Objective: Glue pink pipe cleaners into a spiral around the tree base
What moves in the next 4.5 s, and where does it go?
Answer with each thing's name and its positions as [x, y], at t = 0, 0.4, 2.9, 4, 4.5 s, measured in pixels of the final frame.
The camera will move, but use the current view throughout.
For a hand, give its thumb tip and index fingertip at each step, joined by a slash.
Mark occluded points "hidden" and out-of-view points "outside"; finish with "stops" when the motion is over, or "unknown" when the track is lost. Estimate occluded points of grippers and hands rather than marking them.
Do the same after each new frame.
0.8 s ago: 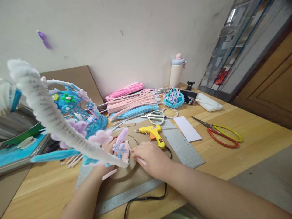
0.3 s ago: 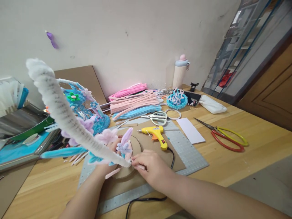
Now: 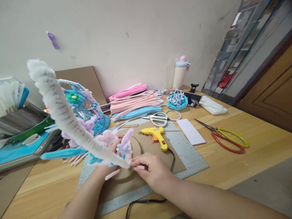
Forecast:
white pipe cleaner tree on round cardboard base: [100, 151] [103, 150] [108, 147] [134, 131] [127, 127]
left hand: [121, 150]/[126, 143] [123, 150]/[127, 144] [115, 181]/[114, 161] [120, 186]/[113, 164] [119, 193]/[114, 174]
right hand: [135, 170]/[129, 167] [134, 168]/[132, 165] [131, 164]/[130, 162] [130, 157]/[128, 144] [130, 155]/[132, 140]

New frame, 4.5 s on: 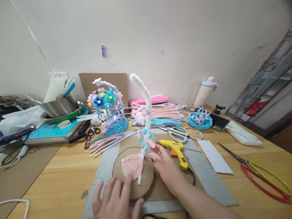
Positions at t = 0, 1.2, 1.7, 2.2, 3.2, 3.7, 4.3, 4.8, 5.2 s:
white pipe cleaner tree on round cardboard base: [147, 133] [146, 131] [146, 131] [146, 131] [131, 133] [119, 135] stops
white rectangular card: [215, 156] [215, 156] [210, 153] [219, 153] [163, 177] [168, 174] [174, 159] [162, 160] [160, 159]
right hand: [150, 161]/[152, 146] [170, 166]/[166, 158] [206, 156]/[211, 151] [222, 164]/[214, 144] [168, 181]/[157, 168] [168, 167]/[164, 154] [169, 162]/[173, 189] [158, 163]/[165, 178] [157, 160]/[165, 175]

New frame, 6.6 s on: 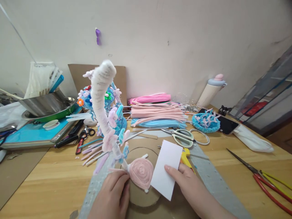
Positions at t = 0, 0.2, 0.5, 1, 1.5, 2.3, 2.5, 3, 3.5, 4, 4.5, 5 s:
white pipe cleaner tree on round cardboard base: [114, 144] [112, 146] [109, 148] [110, 149] [108, 151] [106, 147] [107, 147] [107, 146] [112, 149] [116, 150] [117, 149] [118, 149]
white rectangular card: [167, 168] [167, 171] [167, 171] [168, 171] [168, 172] [168, 172] [175, 168] [176, 179] [180, 171] [172, 167] [168, 166] [167, 167]
left hand: [127, 185]/[132, 176] [127, 190]/[132, 178] [130, 206]/[133, 188] [130, 208]/[135, 189] [130, 208]/[134, 189] [128, 213]/[135, 193] [129, 212]/[136, 194] [141, 217]/[134, 188] [144, 209]/[137, 187] [145, 206]/[140, 185] stops
right hand: [164, 164]/[158, 168] [164, 166]/[158, 170] [163, 169]/[158, 172] [164, 169]/[159, 174] [164, 169]/[159, 172] [164, 170]/[160, 174] [167, 169]/[164, 178] [162, 188]/[161, 201] [167, 181]/[166, 186] [163, 176]/[159, 173] [161, 175]/[159, 170] [158, 174]/[158, 173]

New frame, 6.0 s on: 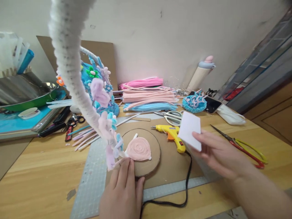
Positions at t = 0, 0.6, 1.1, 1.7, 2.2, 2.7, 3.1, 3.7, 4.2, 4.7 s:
white rectangular card: [190, 131] [202, 129] [196, 152] [195, 196] [188, 190] [186, 182] [196, 198] [205, 138] stops
right hand: [189, 133]/[187, 133] [201, 133]/[201, 133] [186, 161]/[180, 162] [202, 192]/[180, 183] [193, 183]/[171, 169] [196, 180]/[170, 163] [204, 194]/[178, 178] [210, 137]/[213, 132] [157, 170]/[146, 157] [157, 158]/[147, 156]

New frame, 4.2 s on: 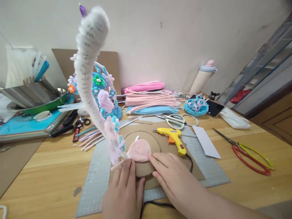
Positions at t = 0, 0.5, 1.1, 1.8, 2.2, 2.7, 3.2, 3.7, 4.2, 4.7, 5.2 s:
right hand: [156, 171]/[146, 159] [157, 160]/[148, 157] [154, 171]/[152, 174] [145, 158]/[143, 162] [159, 143]/[161, 152] [153, 159]/[147, 160] [158, 159]/[150, 159] [159, 146]/[157, 151] [156, 156]/[151, 158] [160, 166]/[150, 166] [146, 161]/[140, 162]

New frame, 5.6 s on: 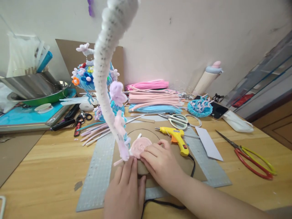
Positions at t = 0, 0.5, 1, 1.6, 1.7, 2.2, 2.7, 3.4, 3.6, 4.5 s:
white pipe cleaner tree on round cardboard base: [116, 131] [120, 133] [121, 134] [122, 133] [121, 134] [128, 126] [131, 123] [138, 122] stops
left hand: [141, 175]/[138, 159] [128, 168]/[127, 166] [132, 176]/[133, 156] [130, 174]/[118, 153] [130, 179]/[116, 156] [121, 159]/[119, 133] [118, 163]/[117, 148] [127, 153]/[131, 155] [129, 144]/[132, 145] [132, 147]/[135, 144]
right hand: [144, 156]/[143, 161] [143, 156]/[143, 159] [147, 155]/[145, 158] [152, 143]/[150, 131] [151, 142]/[149, 131] [168, 186]/[161, 159] [154, 157]/[151, 140] [145, 163]/[136, 154] [144, 164]/[136, 154] [145, 165]/[135, 154]

